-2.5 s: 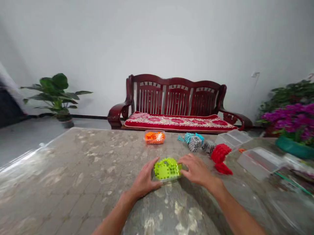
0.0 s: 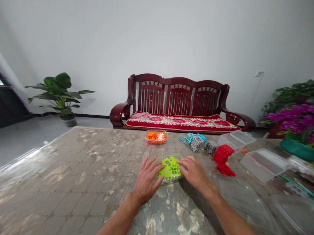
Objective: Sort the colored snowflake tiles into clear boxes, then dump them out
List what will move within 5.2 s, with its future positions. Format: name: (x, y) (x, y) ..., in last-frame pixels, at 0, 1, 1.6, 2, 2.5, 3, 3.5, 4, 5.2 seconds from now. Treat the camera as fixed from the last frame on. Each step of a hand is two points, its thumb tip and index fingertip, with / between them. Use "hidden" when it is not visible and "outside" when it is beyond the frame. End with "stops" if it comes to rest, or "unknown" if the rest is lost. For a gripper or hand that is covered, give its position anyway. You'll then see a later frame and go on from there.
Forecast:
left hand: (161, 176)/(165, 167) (157, 169)/(160, 163) (158, 170)/(162, 165) (157, 170)/(162, 164) (158, 171)/(162, 164) (158, 172)/(161, 165) (159, 171)/(162, 164) (163, 176)/(167, 164) (167, 179)/(171, 167)
right hand: (180, 166)/(176, 164) (182, 163)/(178, 161) (182, 163)/(179, 161) (177, 163)/(178, 163) (181, 158)/(181, 162) (178, 159)/(176, 156) (172, 166)/(168, 164) (179, 165)/(178, 163) (182, 163)/(178, 163)

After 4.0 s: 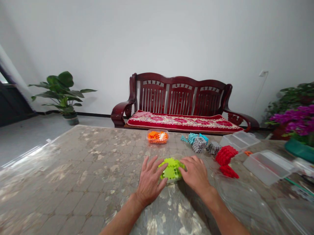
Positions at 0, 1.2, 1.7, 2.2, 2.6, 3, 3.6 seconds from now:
shallow clear plastic lid: (245, 202) (245, 202) (245, 202) (243, 200) (242, 198) (236, 196) (234, 199)
left hand: (164, 176)/(169, 165) (169, 179)/(173, 168) (162, 179)/(155, 155) (161, 179)/(161, 161) (156, 167)/(154, 157) (154, 163)/(155, 159) (156, 163)/(158, 165)
right hand: (181, 166)/(179, 164) (184, 164)/(180, 164) (217, 178)/(214, 168) (243, 187)/(245, 180) (247, 188)/(245, 182) (247, 190)/(250, 185) (242, 188)/(242, 181)

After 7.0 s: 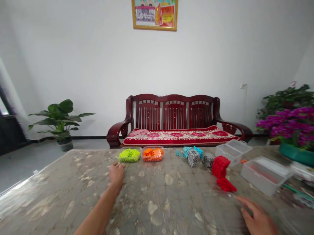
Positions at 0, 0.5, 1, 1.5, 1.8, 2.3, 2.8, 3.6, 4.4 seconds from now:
shallow clear plastic lid: (223, 212) (229, 212) (243, 221) stops
shallow clear plastic lid: (297, 223) (297, 223) outside (265, 206) (171, 202) (172, 199) (163, 186) (168, 199) (167, 202)
left hand: (124, 162)/(121, 162) (185, 209)/(185, 190) outside/(228, 221) (206, 219)/(200, 194) (153, 178)/(160, 171) (160, 226)/(156, 173) (158, 197)/(155, 174) (168, 201)/(164, 198) (166, 203)/(163, 201)
right hand: (241, 206)/(235, 198) (249, 204)/(240, 195) outside/(299, 231) outside/(278, 224) (190, 214)/(186, 219) (183, 189)/(185, 194) (178, 198)/(175, 182) (177, 208)/(174, 199) (177, 201)/(174, 204)

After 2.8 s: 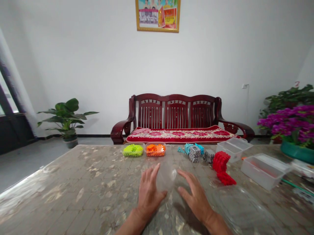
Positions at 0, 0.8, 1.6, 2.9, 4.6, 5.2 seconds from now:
shallow clear plastic lid: (166, 178) (171, 188) (170, 190) (170, 188) (265, 193) (293, 218)
clear box with hinged lid: (264, 171) (264, 171) (264, 171) (264, 171) (264, 171) (245, 158)
left hand: (161, 187)/(159, 165) (170, 189)/(167, 188) (169, 192)/(166, 189) (162, 190)/(164, 184) (260, 224)/(273, 221) outside/(268, 225)
right hand: (180, 188)/(178, 174) (180, 195)/(176, 187) (179, 188)/(177, 192) (179, 194)/(171, 187) (309, 189)/(289, 177) unknown

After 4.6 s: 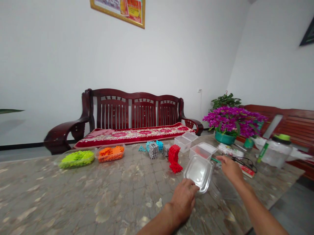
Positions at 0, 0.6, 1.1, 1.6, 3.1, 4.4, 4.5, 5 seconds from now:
shallow clear plastic lid: (198, 173) (209, 186) stops
clear box with hinged lid: (204, 153) (190, 147) (174, 141) (109, 190) (117, 180) (116, 182) stops
stack of red snowflake tiles: (173, 155) (173, 155) (173, 155) (173, 155) (171, 153) (128, 170) (122, 174) (116, 179)
left hand: (193, 199)/(200, 193) (187, 210)/(195, 198) (127, 192)/(134, 185) (89, 177)/(89, 174) (108, 192)/(112, 173) (106, 194)/(107, 168) (106, 194)/(106, 168) unknown

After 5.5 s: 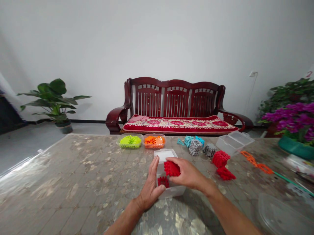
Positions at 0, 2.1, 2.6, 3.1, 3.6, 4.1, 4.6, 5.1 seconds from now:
stack of red snowflake tiles: (172, 168) (195, 176) (195, 175) (194, 174) (193, 176) (191, 177) (194, 174) (194, 175)
red square window tile: hidden hidden hidden hidden (179, 168) (170, 178) (170, 178) hidden

